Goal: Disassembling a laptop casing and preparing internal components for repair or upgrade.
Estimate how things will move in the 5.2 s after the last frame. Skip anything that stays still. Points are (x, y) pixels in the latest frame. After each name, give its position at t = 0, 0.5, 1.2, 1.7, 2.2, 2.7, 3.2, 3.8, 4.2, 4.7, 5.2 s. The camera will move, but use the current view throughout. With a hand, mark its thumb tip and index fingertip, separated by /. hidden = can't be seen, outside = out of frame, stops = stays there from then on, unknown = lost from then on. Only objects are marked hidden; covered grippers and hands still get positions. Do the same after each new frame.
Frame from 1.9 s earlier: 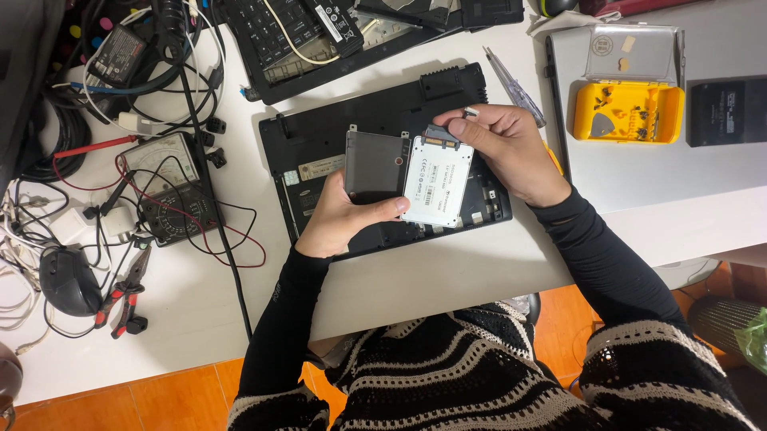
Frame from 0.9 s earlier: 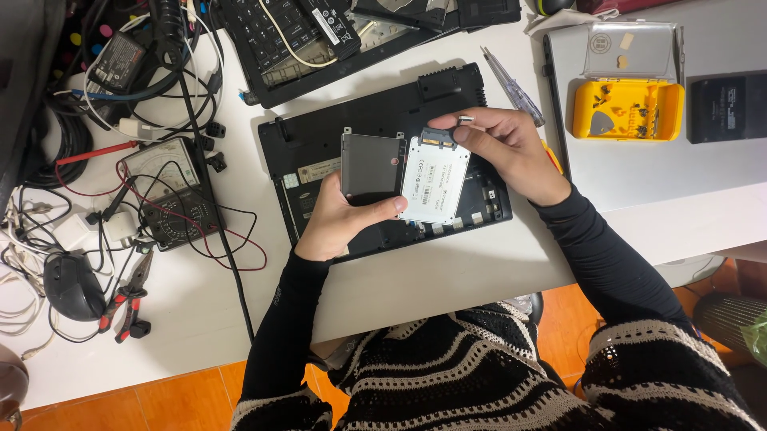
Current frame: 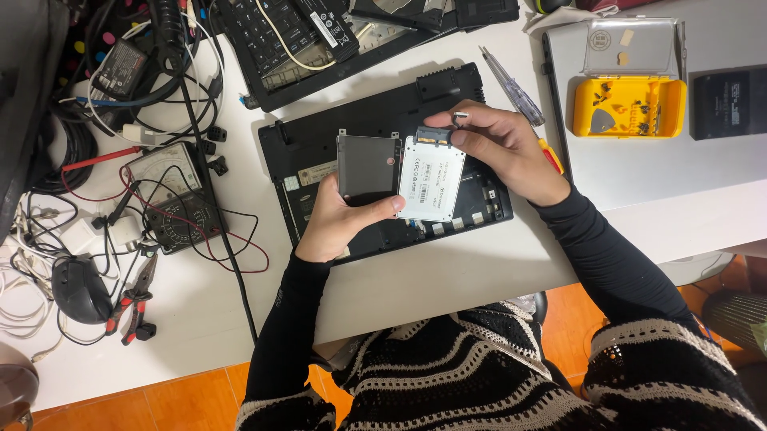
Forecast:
white-labelled SSD: (430, 180) (430, 179) (428, 177) (424, 174) (423, 172) (423, 174) (419, 170) (422, 170) (434, 158) (419, 156) (417, 149)
metal drive caddy: (367, 166) (365, 165) (367, 166) (362, 165) (361, 164) (360, 165) (353, 165) (356, 166) (352, 169) (373, 173) (393, 172)
dark SATA connector with short cable: (434, 135) (433, 133) (431, 132) (425, 129) (423, 128) (421, 130) (418, 128) (421, 128) (439, 113) (428, 116) (440, 129)
left hand: (399, 203)/(395, 175) (399, 202)/(394, 170) (398, 201)/(393, 169) (396, 200)/(391, 168) (396, 197)/(388, 166) (395, 200)/(388, 167) (391, 198)/(384, 165) (394, 196)/(386, 163) (376, 195)/(380, 169) (409, 203)/(354, 125) (423, 198)/(372, 136)
right hand: (454, 140)/(429, 125) (441, 176)/(426, 126) (435, 224)/(431, 117) (431, 224)/(428, 121) (429, 218)/(427, 118) (427, 217)/(425, 122) (426, 225)/(434, 110) (448, 151)/(434, 134) (462, 138)/(447, 127) (449, 151)/(437, 130) (442, 167)/(456, 150)

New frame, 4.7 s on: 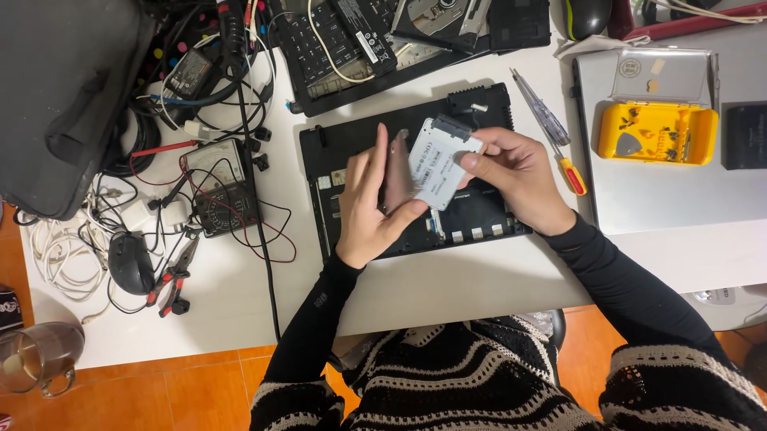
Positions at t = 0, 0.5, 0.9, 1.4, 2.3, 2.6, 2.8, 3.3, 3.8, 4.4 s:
white-labelled SSD: (441, 163) (440, 156) (439, 160) (436, 165) (429, 177) (429, 181) (427, 172) (430, 184) (432, 179) (429, 192)
metal drive caddy: (397, 174) (415, 176) (418, 175) (417, 178) (411, 196) (413, 202) (409, 195) (413, 193) (413, 187) (425, 202)
dark SATA connector with short cable: (453, 127) (463, 140) (456, 149) (452, 156) (457, 168) (459, 174) (471, 174) (452, 184) (450, 180) (434, 159)
left hand: (427, 204)/(383, 130) (443, 203)/(399, 140) (441, 201)/(397, 143) (441, 201)/(396, 141) (427, 196)/(396, 162) (422, 197)/(395, 169) (415, 186)/(384, 166) (429, 193)/(395, 160) (427, 189)/(395, 154) (429, 217)/(432, 176)
right hand: (470, 161)/(461, 141) (462, 175)/(477, 160) (461, 178)/(470, 171) (454, 182)/(455, 167) (461, 188)/(454, 175) (464, 193)/(458, 176) (473, 186)/(473, 167) (456, 197)/(451, 177) (451, 199)/(446, 176) (455, 186)/(459, 142)

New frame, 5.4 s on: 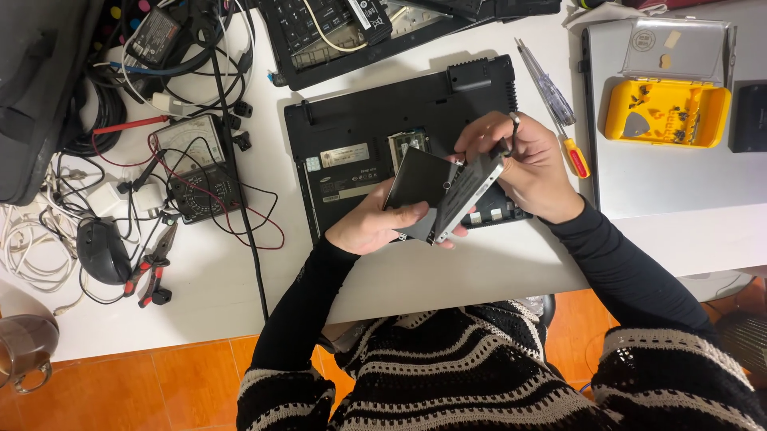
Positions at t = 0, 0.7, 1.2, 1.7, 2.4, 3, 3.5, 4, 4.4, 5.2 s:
white-labelled SSD: (467, 195) (464, 163) (459, 151) (454, 159) (425, 194) (423, 192) (415, 192) (388, 177) (395, 168) (344, 161)
metal drive caddy: (419, 192) (417, 184) (422, 206) (421, 213) (423, 196) (423, 193) (415, 192) (388, 177) (395, 168) (339, 167)
dark SATA connector with short cable: (499, 150) (486, 119) (491, 110) (482, 119) (441, 159) (424, 159) (413, 155) (377, 139) (374, 130) (314, 128)
left hand: (426, 209)/(457, 174) (427, 192)/(443, 177) (398, 159)/(459, 171) (400, 164)/(460, 177) (394, 157)/(450, 174) (431, 185)/(449, 171) (425, 187)/(435, 146) (389, 165)/(390, 127) (348, 150)/(381, 105) (335, 177)/(313, 115)
right hand: (488, 159)/(488, 150) (486, 143)/(473, 120) (488, 130)/(479, 101) (476, 141)/(473, 107) (439, 182)/(435, 145) (456, 164)/(450, 145) (461, 166)/(453, 139) (481, 134)/(474, 111) (440, 187)/(436, 133) (433, 203)/(427, 155)

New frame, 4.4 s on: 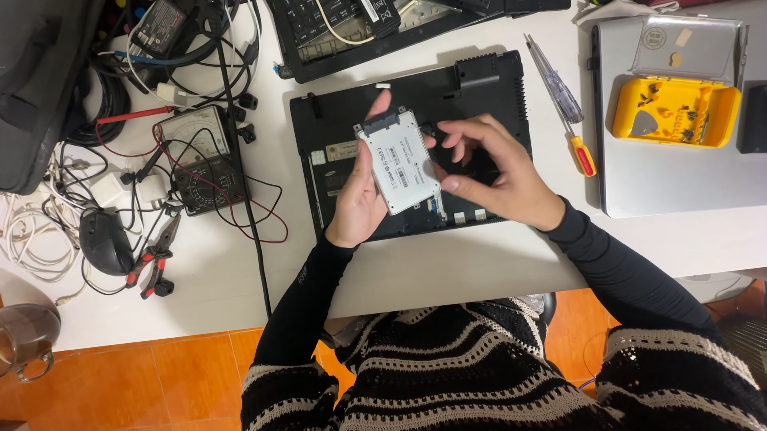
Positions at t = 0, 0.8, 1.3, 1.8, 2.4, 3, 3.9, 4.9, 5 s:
white-labelled SSD: (401, 162) (351, 153) (319, 145) (312, 149) (341, 167) (332, 159) (425, 175) stops
metal drive caddy: (401, 162) (345, 159) (317, 149) (310, 153) (341, 168) (331, 163) (425, 175) stops
dark SATA connector with short cable: (381, 122) (321, 119) (287, 115) (289, 124) (304, 128) (317, 131) (421, 139) (409, 147) (412, 147)
left hand: (355, 142)/(389, 97) (341, 169)/(319, 106) (328, 158)/(277, 106) (331, 151)/(276, 110) (365, 177)/(312, 125) (355, 176)/(302, 121) (391, 163)/(417, 117) (414, 171)/(421, 139) (405, 173)/(423, 137)
right hand: (447, 181)/(444, 127) (439, 198)/(435, 148) (434, 213)/(424, 185) (437, 225)/(426, 201) (449, 228)/(440, 210) (444, 221)/(435, 199) (443, 203)/(449, 142) (445, 216)/(436, 201) (447, 214)/(437, 201)

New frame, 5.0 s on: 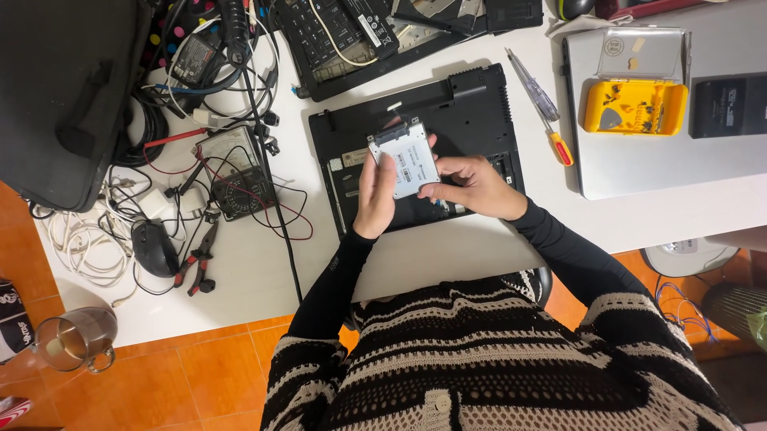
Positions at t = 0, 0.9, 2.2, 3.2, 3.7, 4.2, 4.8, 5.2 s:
white-labelled SSD: (406, 162) (403, 155) (421, 167) (424, 174) (431, 180) stops
metal drive caddy: (406, 162) (403, 155) (424, 167) (425, 174) (433, 180) stops
dark SATA connector with short cable: (392, 133) (389, 126) (407, 131) (419, 133) (427, 139) stops
left hand: (385, 155)/(401, 123) (396, 152)/(405, 131) (421, 186)/(401, 119) (435, 216)/(417, 126) (440, 226)/(425, 138) stops
right hand: (429, 194)/(419, 183) (427, 191)/(417, 178) (430, 209)/(427, 167) (435, 217)/(434, 145) (439, 223)/(432, 134) (443, 224)/(433, 138) stops

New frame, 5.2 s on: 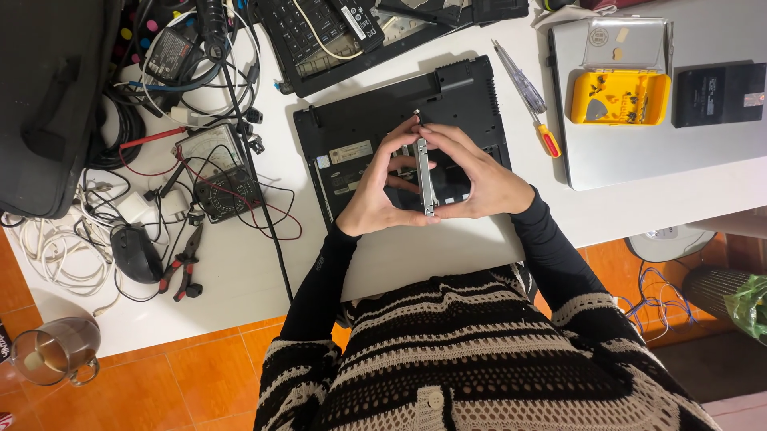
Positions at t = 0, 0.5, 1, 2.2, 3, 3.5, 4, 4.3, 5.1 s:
white-labelled SSD: (424, 176) (424, 176) (423, 179) (425, 175) (421, 160) (422, 162) stops
metal drive caddy: (424, 176) (424, 176) (423, 179) (424, 175) (418, 162) (419, 164) stops
yellow and red screwdriver: (546, 136) (546, 136) (546, 136) (546, 136) (571, 123) outside (732, 144) (722, 141) (755, 138)
left hand: (433, 221)/(417, 134) (434, 221)/(417, 132) (435, 222)/(416, 137) (434, 220)/(417, 135) (439, 205)/(411, 120) stops
right hand: (434, 222)/(423, 133) (435, 219)/(422, 133) (435, 221)/(420, 140) (447, 218)/(454, 117) (569, 134)/(582, 123) outside (738, 139)/(745, 143) (726, 138)/(733, 140) (761, 136)/outside

